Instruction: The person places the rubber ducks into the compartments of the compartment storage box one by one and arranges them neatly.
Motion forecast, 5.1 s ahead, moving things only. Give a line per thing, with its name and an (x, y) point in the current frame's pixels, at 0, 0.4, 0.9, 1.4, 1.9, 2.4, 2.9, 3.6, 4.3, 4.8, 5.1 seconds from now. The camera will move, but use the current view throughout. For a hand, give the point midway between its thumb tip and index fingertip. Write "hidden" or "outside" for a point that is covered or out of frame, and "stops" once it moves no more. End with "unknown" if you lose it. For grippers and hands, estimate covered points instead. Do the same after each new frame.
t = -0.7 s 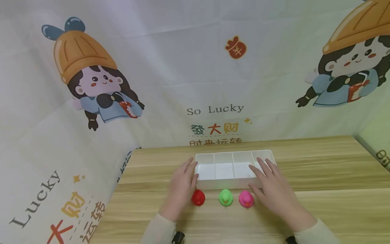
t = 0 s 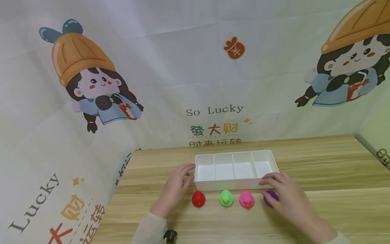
purple rubber duck: (271, 198) (271, 198) (271, 198) (272, 198) (270, 198) (269, 197) (266, 196) (259, 193) (249, 188) (242, 185) (237, 183)
right hand: (252, 184) (255, 189) (259, 194) (261, 196) (258, 195) (255, 192) (253, 191) (246, 189) (237, 185) (230, 182) (226, 180)

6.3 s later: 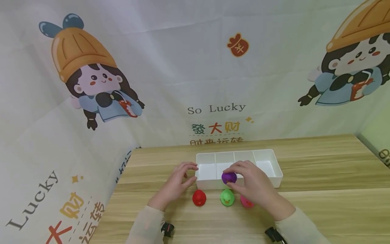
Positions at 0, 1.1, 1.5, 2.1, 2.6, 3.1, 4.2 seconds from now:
purple rubber duck: (229, 178) (221, 174) (218, 173) (214, 171) (211, 169) (208, 169) (207, 170)
right hand: (219, 175) (211, 171) (209, 171) (205, 168) (202, 167) (199, 166) (198, 167)

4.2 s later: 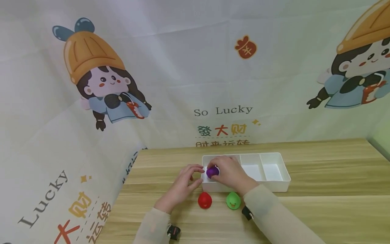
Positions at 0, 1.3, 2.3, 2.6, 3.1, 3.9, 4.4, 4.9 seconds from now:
right hand: (204, 169) (203, 170) (208, 168) (211, 167) (217, 168) (227, 171) (232, 174) (236, 178)

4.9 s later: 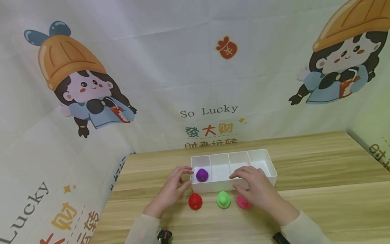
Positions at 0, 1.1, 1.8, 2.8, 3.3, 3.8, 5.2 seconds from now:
right hand: (225, 178) (233, 185) (233, 192) (236, 196) (236, 196) (235, 196) (231, 193)

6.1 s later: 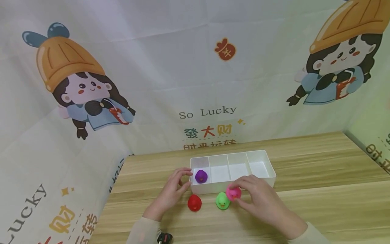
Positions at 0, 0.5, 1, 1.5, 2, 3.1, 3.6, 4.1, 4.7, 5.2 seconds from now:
pink rubber duck: (233, 192) (229, 187) (225, 184) (223, 181) (221, 179) (219, 172) stops
right hand: (224, 188) (220, 183) (216, 180) (215, 176) (214, 175) (211, 168) stops

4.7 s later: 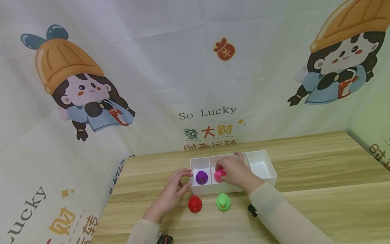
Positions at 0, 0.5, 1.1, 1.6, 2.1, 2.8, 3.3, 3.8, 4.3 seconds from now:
right hand: (212, 172) (212, 172) (214, 168) (220, 171) (219, 183) (216, 194) (216, 198) (215, 197) (216, 193)

